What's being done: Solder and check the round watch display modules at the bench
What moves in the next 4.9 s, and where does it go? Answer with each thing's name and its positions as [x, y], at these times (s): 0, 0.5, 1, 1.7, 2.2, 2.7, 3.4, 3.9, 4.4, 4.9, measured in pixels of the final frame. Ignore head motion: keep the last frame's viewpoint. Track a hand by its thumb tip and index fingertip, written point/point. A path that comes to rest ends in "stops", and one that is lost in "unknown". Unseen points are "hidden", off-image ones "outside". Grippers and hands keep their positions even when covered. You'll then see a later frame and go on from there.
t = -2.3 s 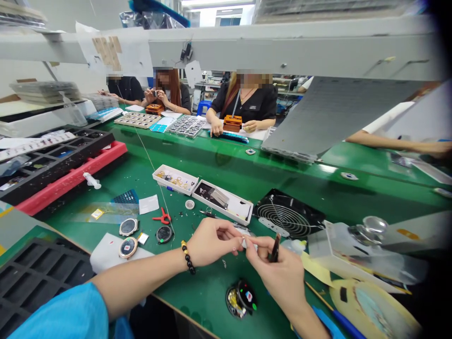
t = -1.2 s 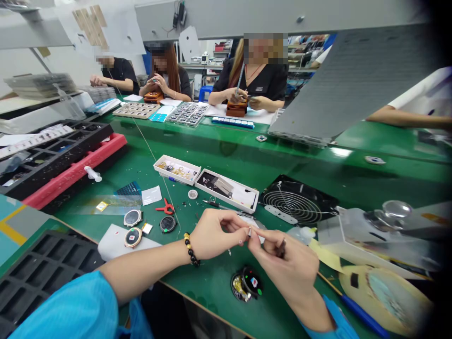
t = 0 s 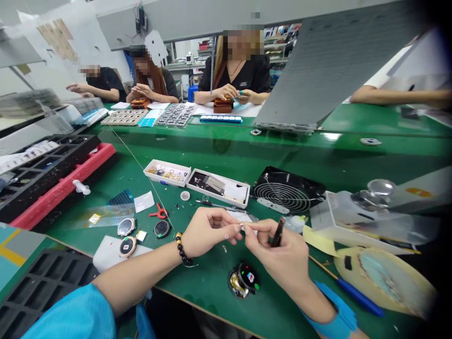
black tweezers: [278, 234] [273, 214] [267, 208] [261, 218] [259, 220] [284, 216] [261, 203] [247, 206] [262, 197] [267, 192]
tiny watch component: [242, 228] [239, 215] [238, 203] [237, 201] [237, 204] [240, 199] [217, 174] [218, 170] [238, 192] [239, 191]
left hand: [364, 227]/[354, 229] [364, 226]/[352, 228] [363, 221]/[351, 223] [359, 224]/[355, 222] [361, 225]/[350, 229] [360, 220]/[352, 224] [340, 196]/[334, 201] [338, 192]/[335, 198] [360, 213]/[349, 218] [355, 217]/[350, 221]
right hand: [363, 224]/[362, 230] [362, 222]/[360, 229] [362, 219]/[356, 221] [365, 223]/[362, 225] [361, 227]/[359, 227] [380, 217]/[376, 219] [362, 223]/[366, 231] [359, 228]/[357, 236] [360, 215]/[354, 219] [361, 214]/[356, 219]

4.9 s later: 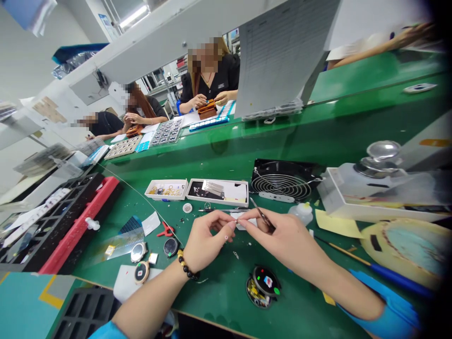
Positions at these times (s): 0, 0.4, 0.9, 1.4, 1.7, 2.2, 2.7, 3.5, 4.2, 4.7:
left hand: [352, 220]/[351, 225] [350, 220]/[349, 227] [351, 221]/[346, 227] [350, 220]/[348, 225] [353, 221]/[350, 227] [354, 223]/[352, 227] [356, 224]/[352, 229] [357, 224]/[354, 230] [360, 225]/[354, 229] [360, 229]/[355, 230]

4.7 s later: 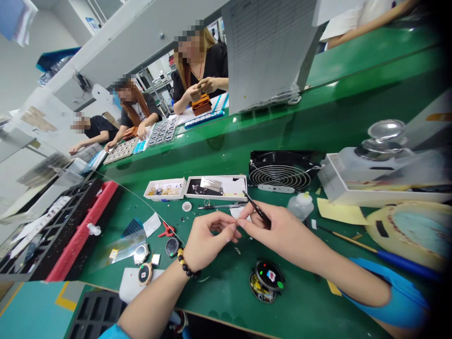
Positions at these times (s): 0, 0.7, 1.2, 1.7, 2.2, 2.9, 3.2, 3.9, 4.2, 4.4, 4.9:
black tweezers: [258, 211] [262, 207] [263, 207] [259, 208] [254, 213] [256, 210] [256, 211] [262, 241] [266, 252] [269, 256] [278, 262]
tiny watch component: [237, 222] [238, 219] [239, 217] [238, 218] [236, 220] [235, 217] [232, 220] [239, 256] [242, 264] [243, 268] [253, 273]
left hand: [358, 224]/[354, 226] [354, 217]/[350, 219] [352, 218]/[349, 221] [350, 218]/[350, 219] [346, 220]/[349, 225] [351, 219]/[347, 223] [350, 222]/[348, 224] [356, 226]/[351, 225] [355, 224]/[352, 224] stops

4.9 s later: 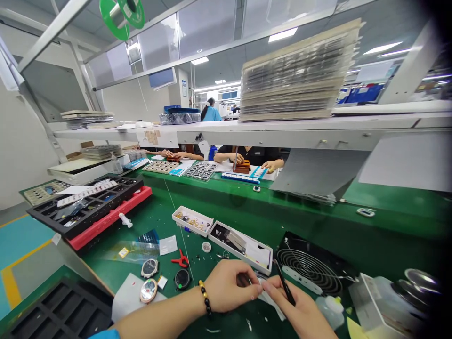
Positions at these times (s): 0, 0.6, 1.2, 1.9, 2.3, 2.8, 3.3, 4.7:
black tweezers: [286, 287] [285, 288] [282, 270] [280, 263] [279, 260] [272, 258] [267, 252] [262, 312]
tiny watch component: [262, 283] [261, 284] [256, 265] [259, 258] [259, 253] hidden hidden hidden
round watch display module with open case: hidden hidden hidden hidden hidden [231, 268] [231, 268] [234, 303]
left hand: [377, 293]/[373, 291] [376, 293]/[374, 292] [376, 286]/[368, 284] [381, 293]/[372, 283] [373, 279]/[367, 281] [333, 232]/[337, 228] [354, 256]/[356, 256] outside
right hand: [379, 279]/[382, 297] [380, 280]/[380, 295] [382, 272]/[377, 276] [379, 277]/[377, 287] [378, 277]/[378, 288] [379, 276]/[369, 282] [382, 279]/[367, 290] outside

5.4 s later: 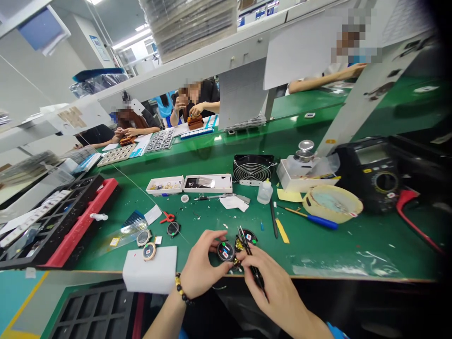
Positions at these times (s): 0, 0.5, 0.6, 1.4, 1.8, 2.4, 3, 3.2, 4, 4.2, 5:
black tweezers: [251, 261] [250, 265] [249, 266] [298, 289] [309, 297] [306, 290] [289, 283] [287, 285] [291, 287] [292, 282] [296, 279]
round watch display module with open case: [226, 253] [225, 251] [224, 252] [243, 242] [250, 238] [251, 236] [251, 236] [251, 237] [251, 239] [253, 237] [256, 238]
left hand: [342, 263]/[343, 233] [337, 254]/[346, 247] [336, 256]/[344, 249] [345, 267]/[346, 262] [341, 264]/[346, 263] [348, 267]/[344, 262] [341, 264]/[344, 262] stops
right hand: [366, 266]/[357, 265] [364, 270]/[354, 268] [362, 271]/[353, 268] [377, 274]/[372, 266] [382, 280]/[370, 267] [373, 274]/[372, 266] [363, 271]/[359, 267] [363, 273]/[357, 268] [363, 268]/[356, 267] stops

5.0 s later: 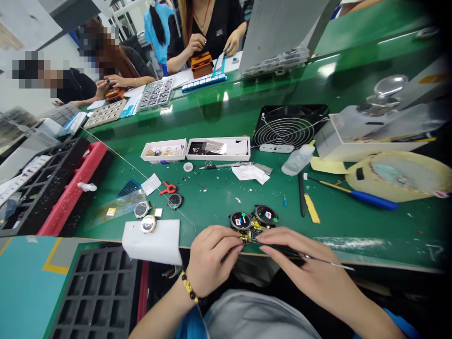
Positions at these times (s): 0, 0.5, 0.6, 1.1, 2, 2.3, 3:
black tweezers: [300, 255] [299, 255] [297, 252] [289, 240] [285, 241] [279, 231] [305, 213]
round watch display module with open case: [242, 224] [242, 223] [242, 222] [240, 220] [238, 219] [238, 214] [245, 213]
left hand: [355, 244]/[360, 243] [355, 246]/[362, 245] [356, 247]/[364, 245] [356, 250]/[364, 247] [355, 250]/[363, 248] [355, 249]/[363, 248] [357, 250]/[363, 252]
right hand: [380, 245]/[374, 244] [380, 244]/[374, 245] [379, 242]/[373, 244] [379, 238]/[375, 240] [377, 238]/[373, 241] [377, 237]/[372, 240] [444, 228]/[441, 208]

